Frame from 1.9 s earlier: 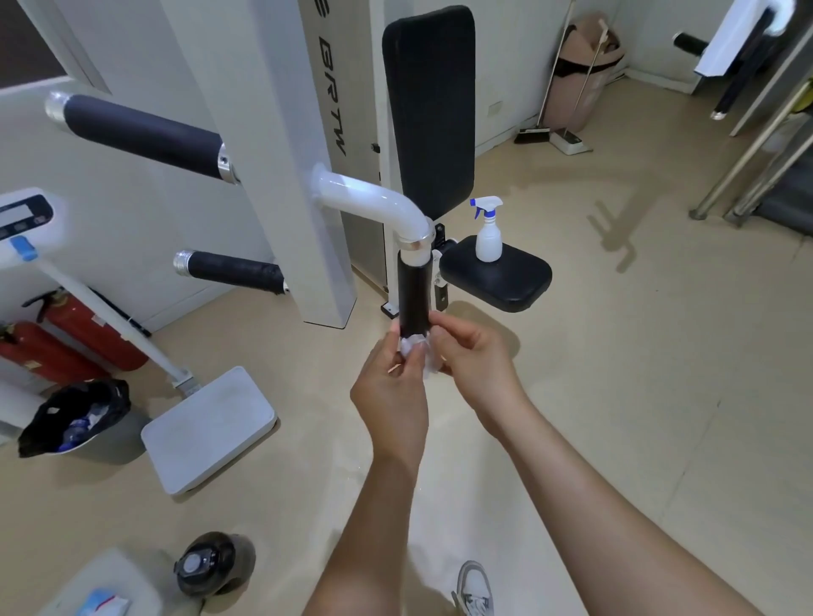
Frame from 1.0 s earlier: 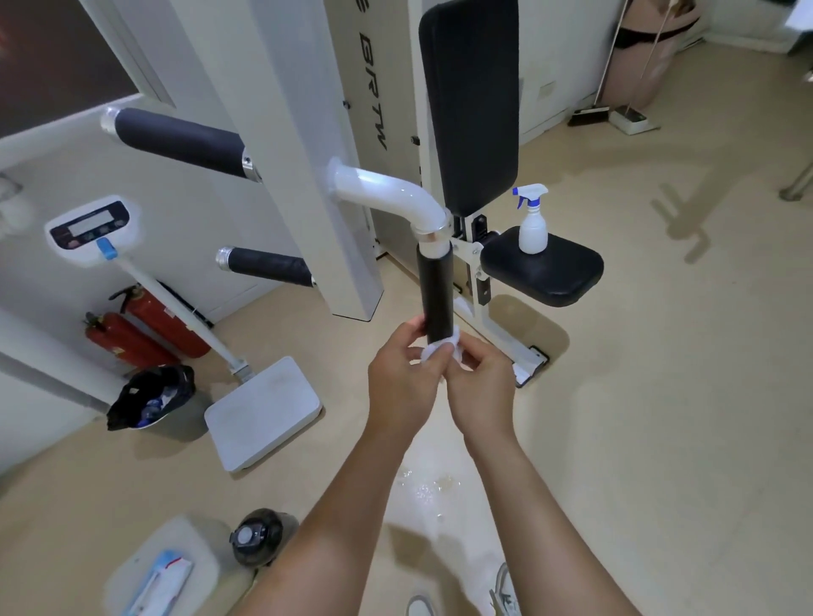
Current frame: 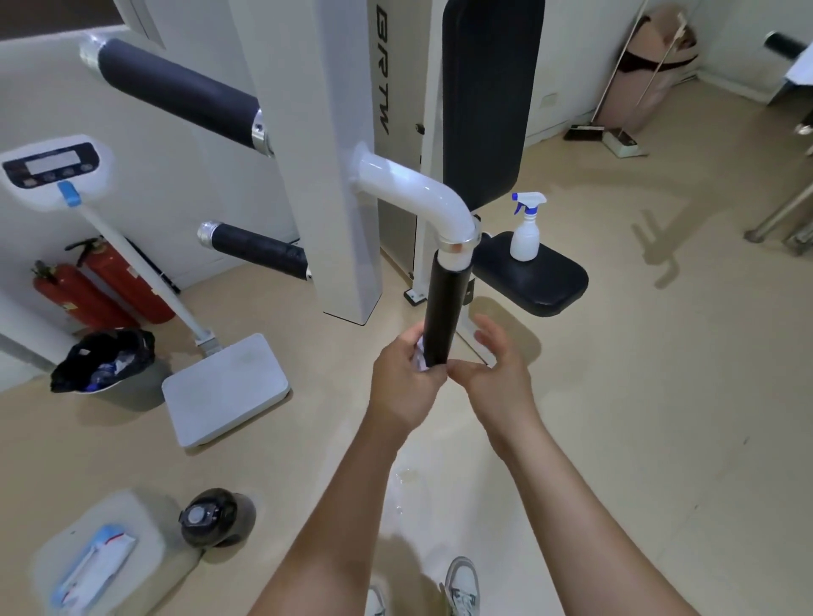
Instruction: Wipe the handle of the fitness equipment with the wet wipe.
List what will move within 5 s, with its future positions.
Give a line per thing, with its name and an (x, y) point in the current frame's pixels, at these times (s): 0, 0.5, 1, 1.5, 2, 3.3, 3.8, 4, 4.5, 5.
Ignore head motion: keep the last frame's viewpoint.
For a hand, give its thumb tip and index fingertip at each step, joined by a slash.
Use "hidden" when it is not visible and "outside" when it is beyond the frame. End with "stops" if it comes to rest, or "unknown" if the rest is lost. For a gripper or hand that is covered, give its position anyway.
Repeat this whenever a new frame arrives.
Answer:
white wet wipe: (420, 354) (436, 381) (440, 353) (401, 441) (356, 448) (138, 265) (218, 216) (224, 212) (213, 216) (230, 223)
left hand: (452, 368)/(447, 332) (421, 396)/(424, 351) (448, 341)/(440, 339) (415, 446)/(390, 450) (308, 448)/(297, 435) (146, 287)/(143, 246) (218, 221)/(234, 213) (225, 230)/(237, 215) (215, 220)/(209, 216) (211, 231)/(219, 207)
right hand: (450, 361)/(463, 318) (440, 363)/(444, 347) (459, 358)/(456, 335) (414, 420)/(409, 426) (413, 422)/(412, 407) (128, 268)/(146, 248) (209, 218)/(228, 218) (221, 229)/(239, 206) (195, 237)/(218, 233) (237, 236)/(238, 225)

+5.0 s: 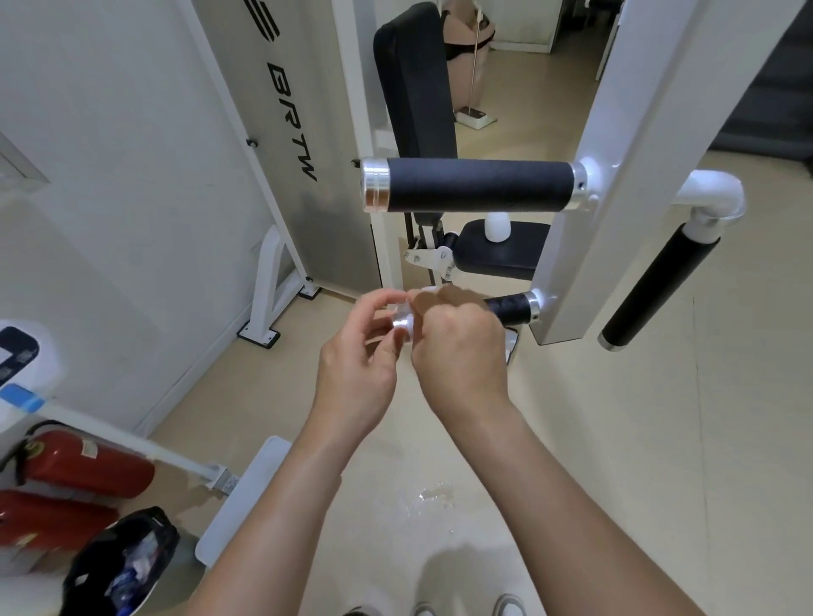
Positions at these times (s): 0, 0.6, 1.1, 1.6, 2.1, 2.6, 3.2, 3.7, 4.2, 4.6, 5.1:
white wet wipe: (404, 314) (435, 311) (441, 321) (458, 312) (459, 311) (471, 310) (487, 311) (499, 312) (495, 315) (515, 297) (523, 287)
left hand: (397, 331)/(410, 300) (443, 305)/(419, 330) (431, 336)/(429, 304) (460, 325)/(441, 321) (473, 314)/(451, 333) (463, 331)/(461, 297) (462, 330)/(469, 307) (504, 328)/(477, 302) (500, 289)/(487, 288) (523, 291)/(504, 310) (530, 271)/(514, 285)
right hand: (420, 323)/(416, 312) (557, 342)/(557, 296) (520, 347)/(516, 301) (495, 351)/(493, 287) (493, 366)/(493, 297) (483, 368)/(481, 308) (554, 332)/(610, 290) (554, 292)/(609, 258) (551, 284)/(603, 253) (550, 284)/(599, 259) (547, 279)/(592, 260)

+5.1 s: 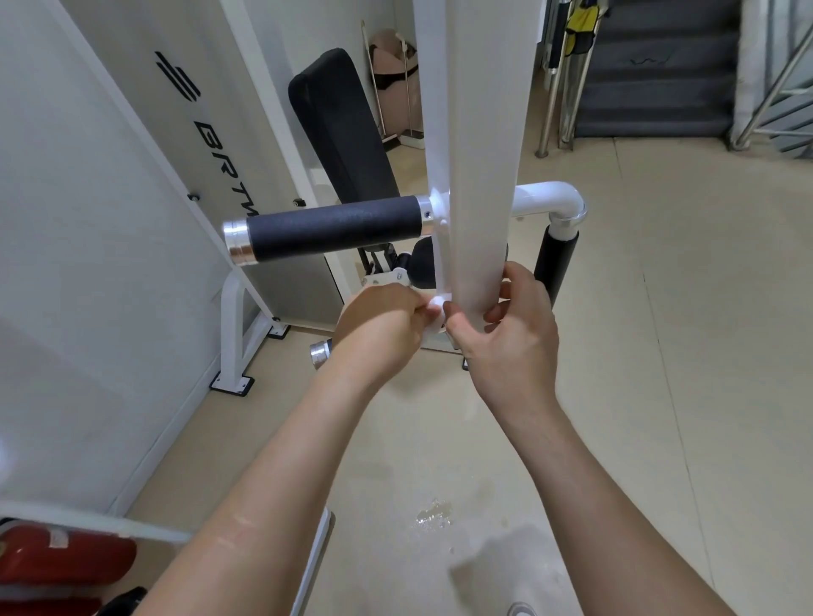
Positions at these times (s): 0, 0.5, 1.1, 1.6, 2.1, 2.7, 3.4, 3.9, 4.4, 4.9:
white wet wipe: (436, 309) (432, 304) (425, 330) (414, 367) (384, 383) (412, 376) (241, 231) (241, 224) (247, 222) (270, 226)
left hand: (436, 293)/(429, 308) (447, 308)/(426, 317) (418, 341)/(430, 340) (392, 340)/(409, 347) (350, 346)/(378, 355) (401, 401)/(418, 330) (249, 250)/(247, 213) (251, 257)/(240, 201) (251, 242)/(247, 201) (248, 245)/(240, 202)
right hand: (445, 301)/(485, 276) (482, 300)/(481, 267) (494, 324)/(483, 277) (426, 353)/(410, 342) (404, 333)/(426, 320) (377, 363)/(360, 348) (277, 233)/(255, 212) (265, 230)/(254, 227) (287, 254)/(273, 206) (315, 245)/(284, 202)

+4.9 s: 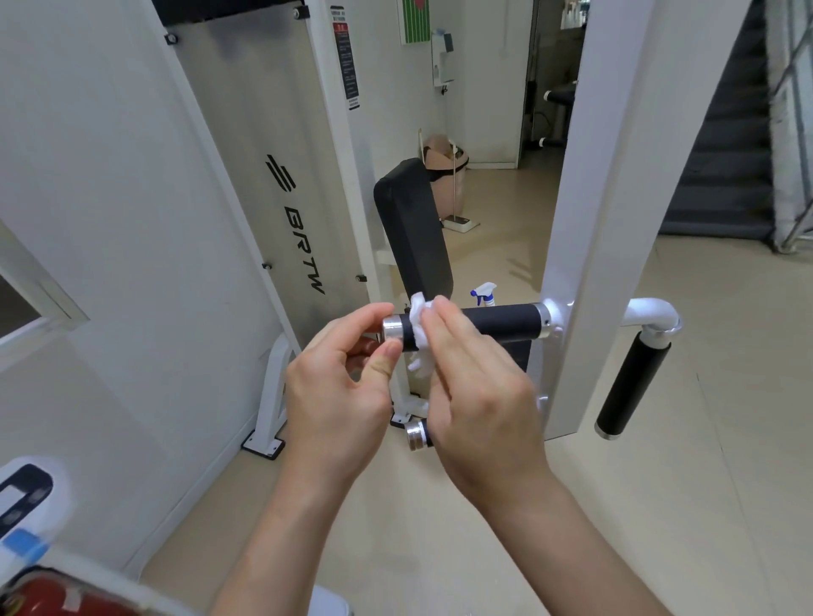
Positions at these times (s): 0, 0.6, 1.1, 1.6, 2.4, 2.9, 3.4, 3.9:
white wet wipe: (419, 328) (421, 366) (421, 358) (459, 353) (434, 313) (472, 320) (507, 327) (528, 335)
left hand: (394, 340)/(397, 306) (401, 340)/(410, 311) (394, 335)/(403, 307) (393, 337)/(405, 311) (397, 339)/(410, 308) (394, 344)/(406, 314) (485, 321)/(469, 335) (498, 339)/(516, 330)
right hand: (458, 347)/(431, 308) (452, 377)/(433, 349) (403, 358)/(414, 347) (447, 362)/(461, 350) (451, 292)/(449, 296) (482, 333)/(472, 324) (550, 332)/(534, 283) (563, 333)/(610, 300)

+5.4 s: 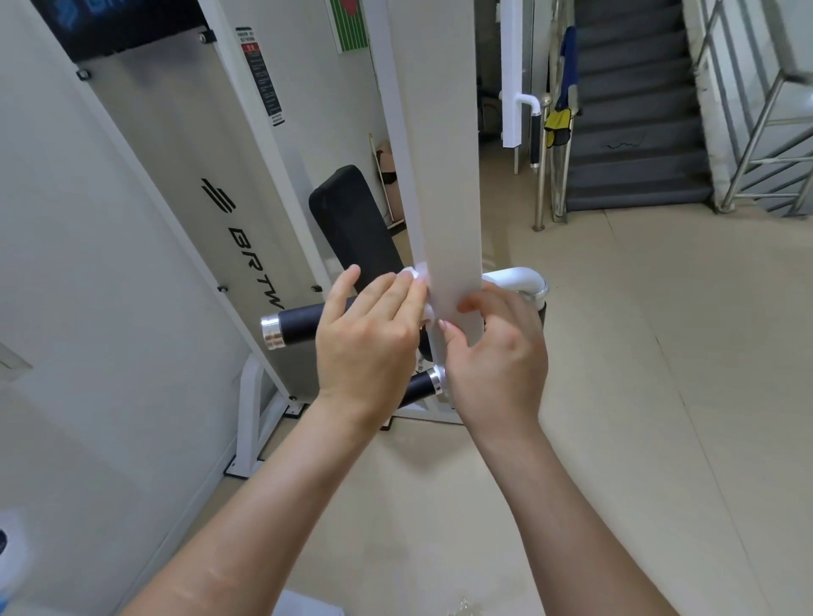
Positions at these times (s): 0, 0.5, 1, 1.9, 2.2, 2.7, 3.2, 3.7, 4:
white wet wipe: (414, 279) (421, 307) (425, 303) (444, 293) (582, 235) (627, 214) (472, 236) (537, 281) (546, 271)
left hand: (406, 298)/(416, 282) (409, 320)/(422, 305) (433, 316)/(439, 307) (451, 323)/(469, 290) (578, 257)/(584, 240) (627, 230)/(638, 221) (510, 247)/(488, 245) (548, 290)/(542, 279) (572, 286)/(552, 276)
right hand: (446, 324)/(462, 304) (495, 319)/(481, 304) (496, 333)/(480, 312) (519, 279)/(483, 268) (625, 244)/(547, 227) (629, 223)/(634, 226) (458, 244)/(466, 233) (533, 280)/(537, 276) (536, 274)/(546, 267)

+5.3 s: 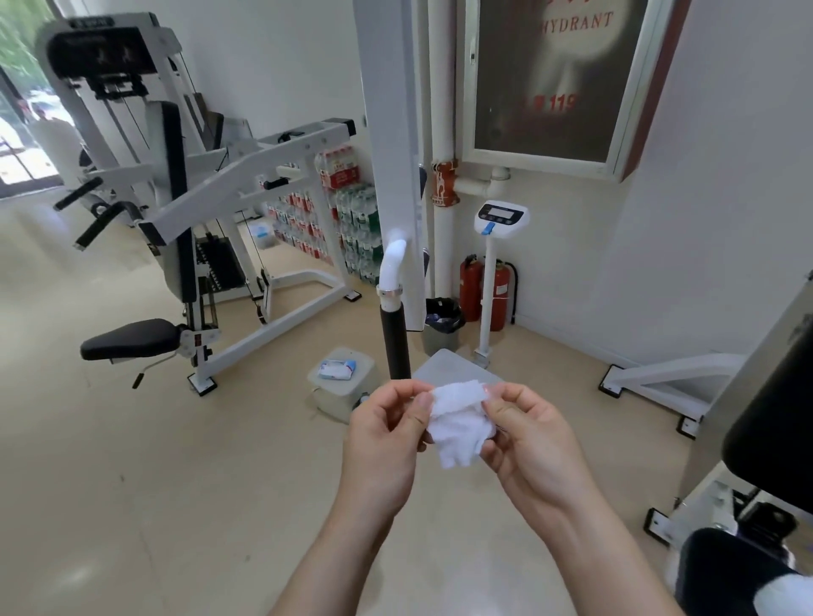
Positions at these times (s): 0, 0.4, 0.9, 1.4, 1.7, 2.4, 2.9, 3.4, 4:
white wet wipe: (459, 422) (385, 391) (349, 345) (390, 327) (403, 305) (384, 284) (383, 307) (387, 320) (391, 325)
left hand: (425, 397)/(438, 399) (375, 362)/(389, 366) (351, 337)/(343, 332) (363, 308)/(379, 290) (381, 301)/(394, 296) (369, 303)/(376, 289) (383, 301)/(373, 296) (385, 310)/(400, 307) (405, 330)/(416, 323)
right hand: (480, 393)/(480, 394) (390, 366)/(379, 369) (353, 348)/(351, 340) (404, 328)/(397, 322) (414, 300)/(407, 290) (390, 286)/(391, 281) (397, 316)/(385, 304) (398, 318)/(397, 312) (403, 312)/(388, 289)

